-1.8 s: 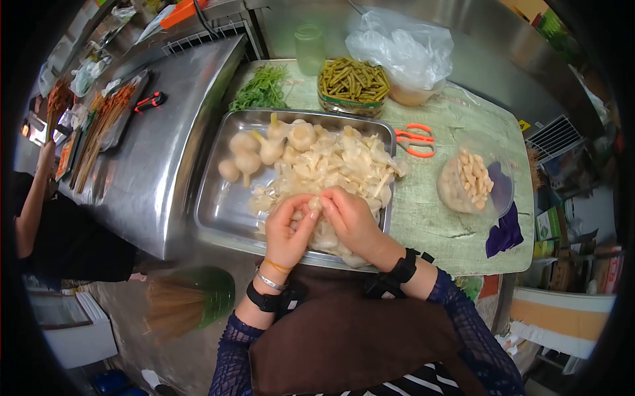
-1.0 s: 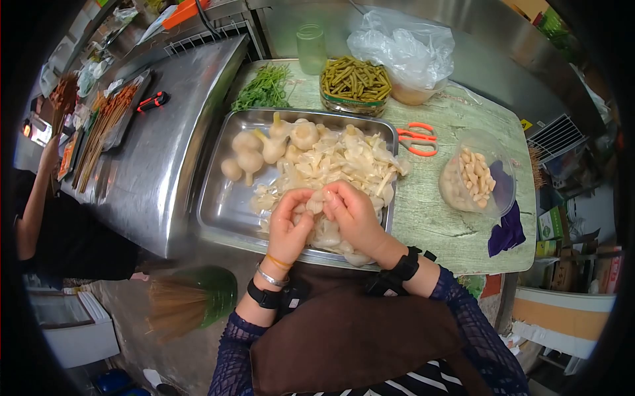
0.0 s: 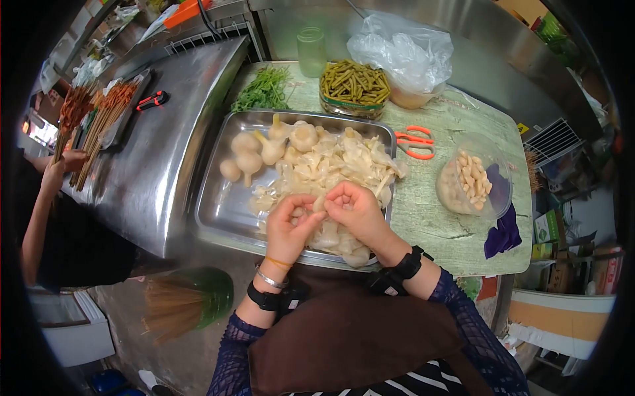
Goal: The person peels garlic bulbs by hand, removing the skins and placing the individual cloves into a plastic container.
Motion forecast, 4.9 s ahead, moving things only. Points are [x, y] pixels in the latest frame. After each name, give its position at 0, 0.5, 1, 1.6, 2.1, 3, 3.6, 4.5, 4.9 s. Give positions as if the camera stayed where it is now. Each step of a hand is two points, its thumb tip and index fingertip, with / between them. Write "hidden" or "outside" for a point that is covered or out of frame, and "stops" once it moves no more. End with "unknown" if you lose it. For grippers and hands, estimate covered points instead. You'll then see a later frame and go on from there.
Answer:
garlic clove: [319, 204] [320, 207] [321, 211] [316, 206] [314, 206] [308, 209] [315, 211] [313, 211] [318, 219]
left hand: [322, 215]/[313, 202] [323, 218]/[314, 204] [326, 222]/[317, 209] [317, 210]/[313, 201] [315, 211]/[311, 201] [301, 200]/[302, 202] [307, 202]/[311, 207] [307, 199]/[310, 208] [316, 208]/[321, 213]
right hand: [325, 204]/[326, 200] [322, 212]/[324, 206] [328, 215]/[327, 211] [322, 206]/[322, 201] [320, 208]/[318, 200] [320, 215]/[316, 205] [319, 219]/[326, 214] [326, 221]/[319, 208] [324, 222]/[329, 217]

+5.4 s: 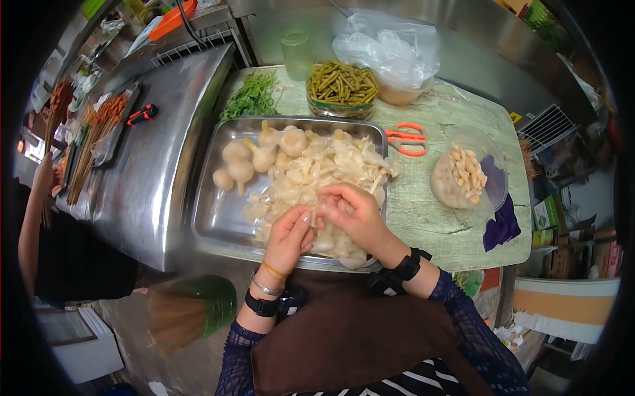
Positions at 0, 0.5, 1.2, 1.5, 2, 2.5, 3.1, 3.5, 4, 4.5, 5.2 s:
garlic clove: [314, 216] [300, 213] [306, 215] [315, 226] [299, 207] [298, 203] hidden hidden hidden hidden hidden
whole garlic bulb: [240, 170] [240, 170] [240, 170] [240, 170] [240, 170] [240, 170] [240, 170] [240, 170] [240, 170] [240, 170] [285, 199]
left hand: [309, 214]/[319, 213] [291, 207]/[300, 204] [302, 210]/[305, 210] [311, 217]/[313, 216] [291, 202]/[301, 197] [285, 201]/[297, 190] [449, 102]/[450, 114] [472, 147]/[467, 139] [349, 214]/[350, 202] [230, 195]/[234, 177] [273, 203]/[268, 185]
right hand: [324, 208]/[325, 201] [328, 201]/[330, 188] [319, 224]/[317, 217] [320, 232]/[327, 230] [347, 202]/[339, 202] [336, 207]/[330, 210] [329, 213]/[328, 213] [342, 196]/[326, 191] [378, 176]/[331, 171] [345, 197]/[333, 199] [314, 231]/[314, 192]

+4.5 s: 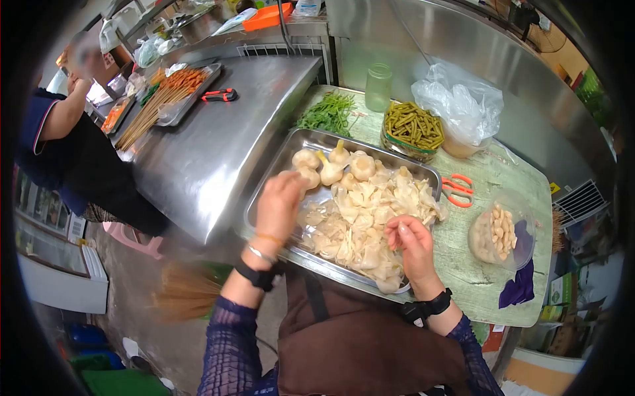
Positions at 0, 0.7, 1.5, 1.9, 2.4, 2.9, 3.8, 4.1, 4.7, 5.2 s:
whole garlic bulb: [309, 178] [347, 214] [372, 243] [376, 244] [380, 246] [381, 242] [382, 234] [384, 233] [381, 233] [377, 239]
left hand: [296, 196]/[306, 181] [338, 215]/[337, 198] [375, 245]/[371, 236] [374, 238]/[374, 231] [378, 245]/[376, 235] [378, 244]/[378, 233] [346, 223]/[352, 215] [381, 238]/[387, 214] [372, 227]/[376, 220] [365, 228]/[364, 224]
right hand: [401, 226]/[389, 226] [368, 249]/[377, 215] [363, 249]/[372, 224] [367, 245]/[374, 226] [369, 248]/[377, 227] [372, 247]/[383, 226] [372, 251]/[385, 212] [372, 251]/[380, 215] [372, 249]/[385, 206] [369, 261]/[380, 209]

